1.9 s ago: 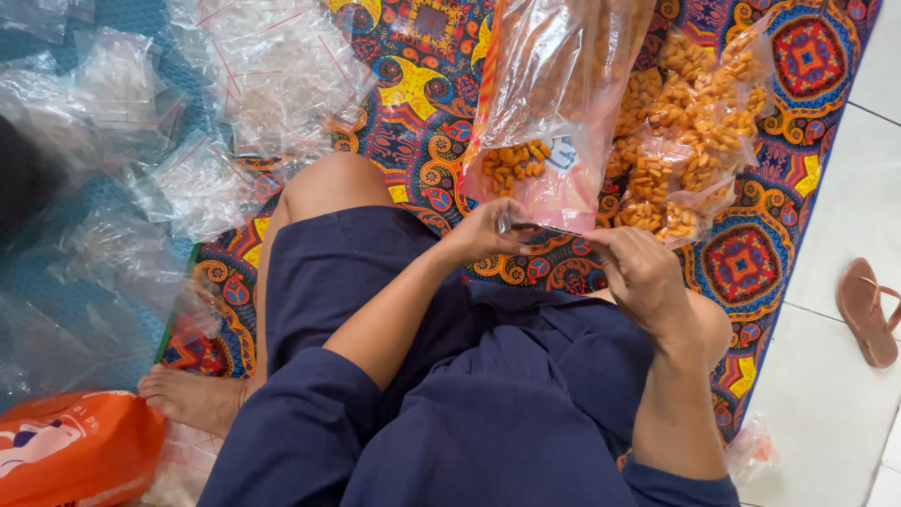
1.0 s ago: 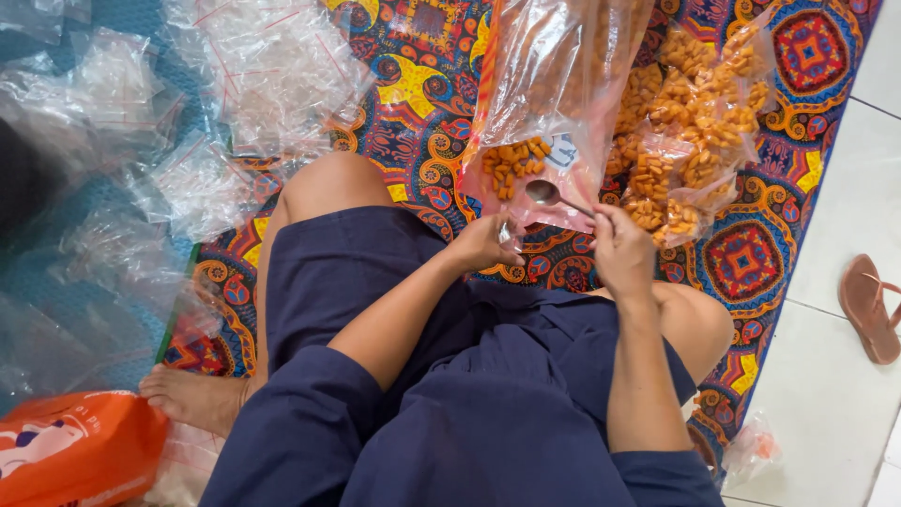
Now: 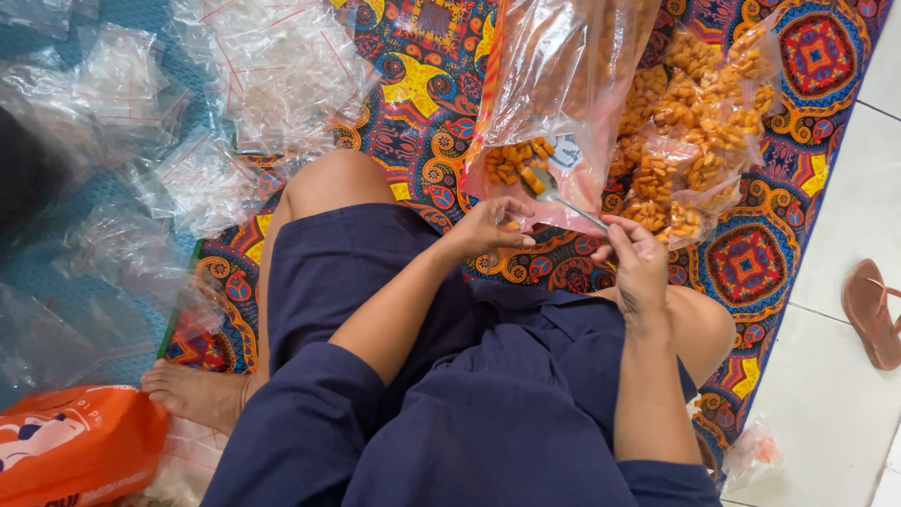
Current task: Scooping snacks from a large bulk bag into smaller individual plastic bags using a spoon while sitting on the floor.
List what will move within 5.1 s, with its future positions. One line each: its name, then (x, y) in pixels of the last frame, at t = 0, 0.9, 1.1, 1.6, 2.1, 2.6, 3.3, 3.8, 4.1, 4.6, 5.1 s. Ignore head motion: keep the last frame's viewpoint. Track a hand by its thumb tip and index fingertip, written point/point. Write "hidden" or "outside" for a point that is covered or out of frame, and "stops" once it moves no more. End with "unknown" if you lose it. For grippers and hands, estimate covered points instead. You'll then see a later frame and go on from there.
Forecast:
metal spoon: (560, 200) (551, 229) (551, 230) (552, 233) (551, 233) (552, 241) (589, 199) (529, 202) (524, 202) (577, 200) (541, 206)
small zip bag for snacks: (515, 223) (516, 225) (517, 225) (522, 232) (523, 231) (522, 237) (509, 214) (471, 172) (475, 172) (497, 183) (508, 201)
left hand: (533, 245)/(530, 217) (533, 248)/(539, 215) (536, 251)/(541, 221) (533, 265)/(543, 226) (534, 264)/(545, 222) (530, 265)/(541, 222) (523, 247)/(525, 214) (503, 188)/(488, 152) (505, 188)/(492, 156) (515, 206)/(518, 166) (525, 218)/(528, 173)
right hand: (611, 227)/(605, 217) (604, 253)/(582, 243) (596, 254)/(575, 244) (593, 250)/(581, 242) (582, 247)/(570, 239) (604, 245)/(597, 238) (629, 219)/(624, 204) (553, 220)/(551, 207) (555, 219)/(552, 210) (627, 225)/(626, 212) (576, 219)/(567, 208)

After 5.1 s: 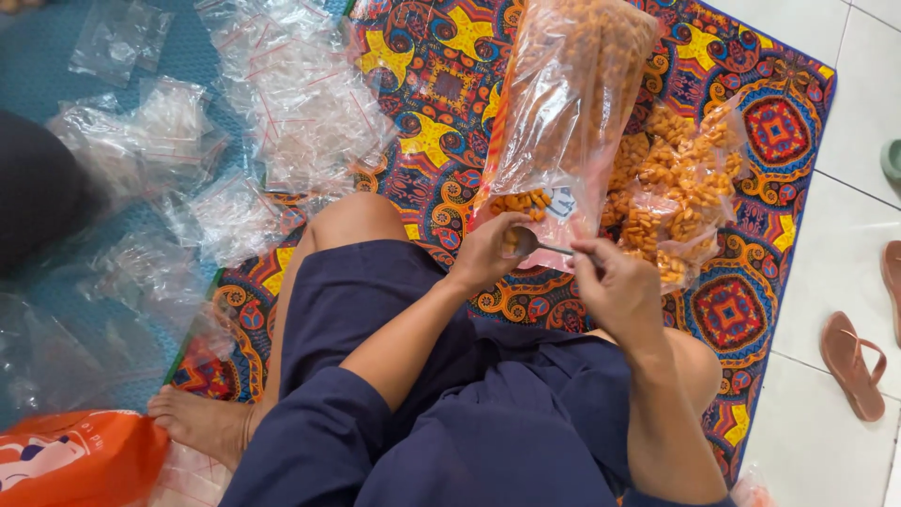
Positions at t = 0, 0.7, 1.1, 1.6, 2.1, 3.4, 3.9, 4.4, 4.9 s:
metal spoon: (545, 246) (538, 247) (523, 243) (537, 243) (572, 246) (558, 244) (568, 241) (566, 229) (536, 250)
small zip bag for snacks: (512, 242) (483, 218) (484, 218) (495, 227) (506, 235) (494, 224) (500, 231) (494, 223) (489, 218)
left hand: (527, 259)/(531, 218) (509, 221)/(496, 191) (511, 223)/(499, 194) (524, 236)/(517, 204) (527, 251)/(524, 215) (518, 232)/(513, 202) (524, 241)/(519, 209) (515, 227)/(510, 195) (514, 223)/(506, 194)
right hand: (576, 258)/(568, 249) (559, 264)/(557, 254) (542, 259)/(540, 254) (559, 260)/(559, 253) (618, 270)/(616, 259) (582, 263)/(579, 250) (615, 273)/(607, 256) (592, 255)/(584, 236) (558, 269)/(556, 257)

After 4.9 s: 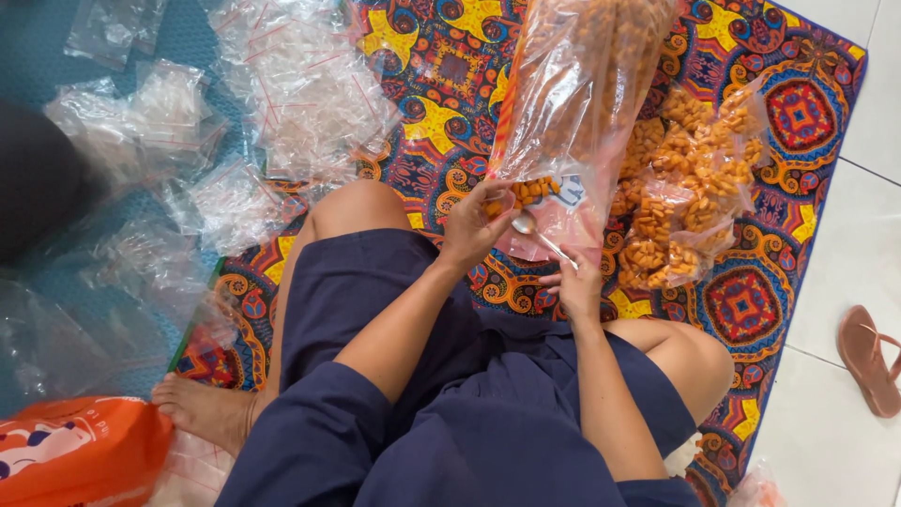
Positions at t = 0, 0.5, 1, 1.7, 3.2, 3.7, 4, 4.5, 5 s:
metal spoon: (542, 239) (555, 237) (573, 229) (544, 241) (575, 231) (583, 222) (555, 228) (543, 228) (576, 227)
small zip bag for snacks: (494, 207) (496, 210) (509, 223) (512, 229) (503, 215) (500, 213) (492, 207) (491, 206) (503, 216)
left hand: (519, 212)/(511, 182) (520, 219)/(512, 183) (530, 234)/(527, 196) (532, 244)/(535, 208) (517, 228)/(518, 185) (514, 227)/(516, 182) (506, 215)/(508, 173) (513, 213)/(507, 172) (519, 232)/(523, 187)
right hand: (565, 259)/(563, 246) (588, 264)/(584, 250) (624, 257)/(614, 238) (591, 285)/(562, 256) (627, 259)/(619, 243) (626, 249)/(612, 234) (579, 249)/(574, 236) (564, 246)/(561, 236) (622, 259)/(618, 244)

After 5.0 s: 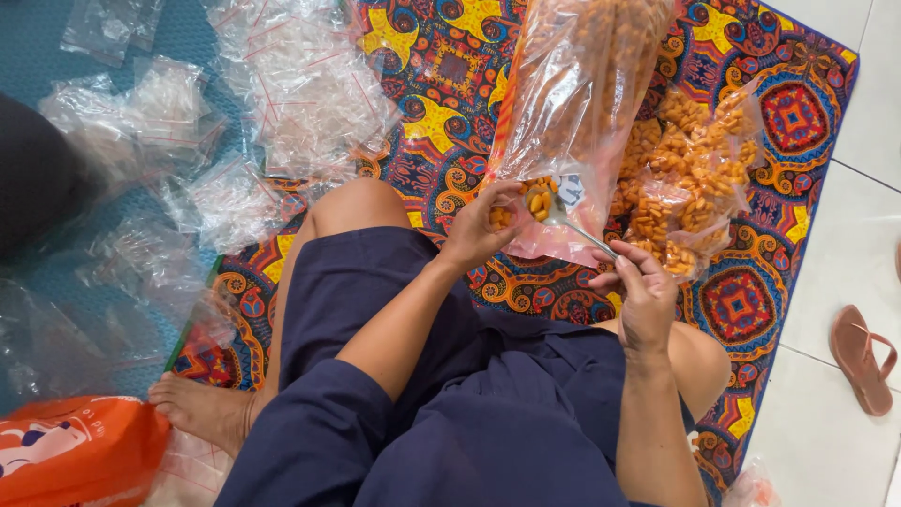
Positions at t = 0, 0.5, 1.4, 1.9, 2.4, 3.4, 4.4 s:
metal spoon: (574, 227) (557, 227) (529, 218) (547, 224) (581, 238) (584, 219) (531, 234)
small zip bag for snacks: (503, 215) (507, 221) (487, 203) (499, 209) (509, 220) (513, 221) (560, 253)
left hand: (518, 232)/(522, 187) (525, 235)/(526, 185) (508, 208)/(504, 174) (519, 224)/(519, 183) (521, 235)/(529, 193) (521, 239)/(532, 190) (550, 263)/(553, 243)
right hand: (620, 259)/(616, 244) (602, 269)/(587, 248) (545, 236)/(544, 227) (574, 249)/(571, 237) (634, 260)/(627, 248) (616, 245)/(607, 229) (533, 268)/(554, 247)

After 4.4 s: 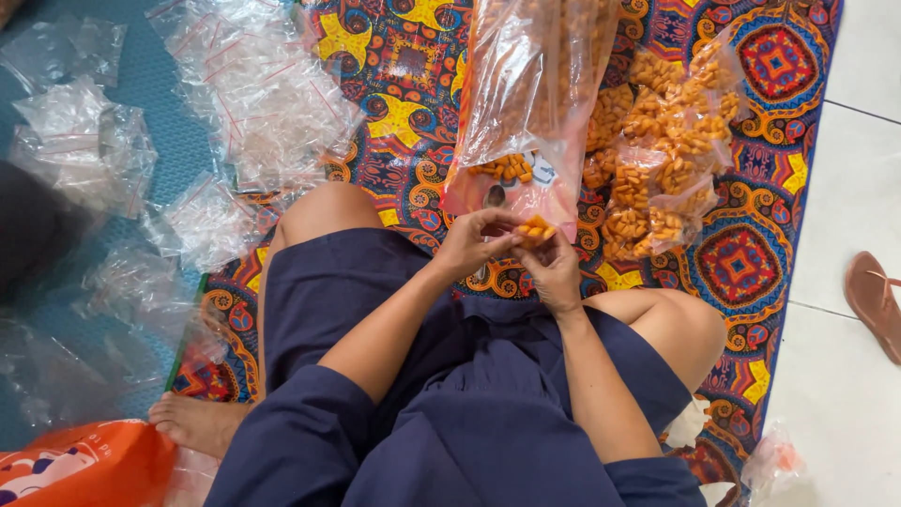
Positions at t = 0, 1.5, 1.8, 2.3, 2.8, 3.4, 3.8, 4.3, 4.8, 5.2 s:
small zip bag for snacks: (532, 232) (532, 233) (526, 233) (519, 237) (516, 224) (513, 243) (517, 253) stops
left hand: (523, 244)/(524, 223) (518, 234)/(517, 226) (513, 230)/(514, 222) (516, 229)/(519, 220) (502, 212)/(503, 207) (515, 237)/(514, 230) (506, 213)/(507, 198) (525, 249)/(524, 236) (521, 236)/(517, 227) (520, 243)/(519, 232)
right hand: (507, 251)/(526, 227) (500, 261)/(534, 209) (525, 242)/(533, 223) (506, 255)/(514, 238) (522, 245)/(529, 240) (525, 242)/(531, 225) (536, 239)/(539, 238) (532, 242)/(536, 238) (534, 239)/(536, 237) (529, 241)/(535, 225)

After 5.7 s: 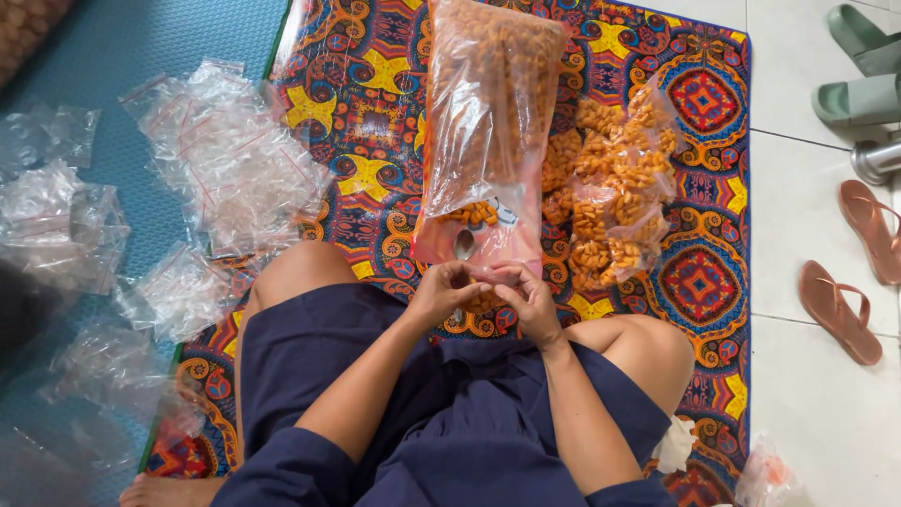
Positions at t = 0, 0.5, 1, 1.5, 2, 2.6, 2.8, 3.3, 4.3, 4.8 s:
small zip bag for snacks: (481, 297) (483, 302) (482, 305) (479, 295) (481, 319) (535, 320) (529, 317) (531, 313) (376, 382) hidden
empty clear zip bag: hidden hidden hidden hidden hidden hidden hidden hidden (325, 356) (409, 447)
left hand: (493, 289)/(489, 278) (490, 287)/(486, 282) (488, 285)/(488, 282) (483, 286)/(478, 284) (489, 311)/(485, 309) (212, 330)/(217, 308) (151, 416)/(137, 448) (203, 388)/(193, 390) (239, 347)/(298, 333) (339, 456)/(397, 412)
right hand: (494, 287)/(494, 277) (490, 285)/(489, 287) (492, 287)/(489, 287) (488, 286)/(487, 285) (489, 304)/(489, 306) (563, 304)/(567, 308) (550, 299)/(553, 299) (554, 296)/(555, 298) (375, 380)/(378, 379) (400, 397)/(401, 393)

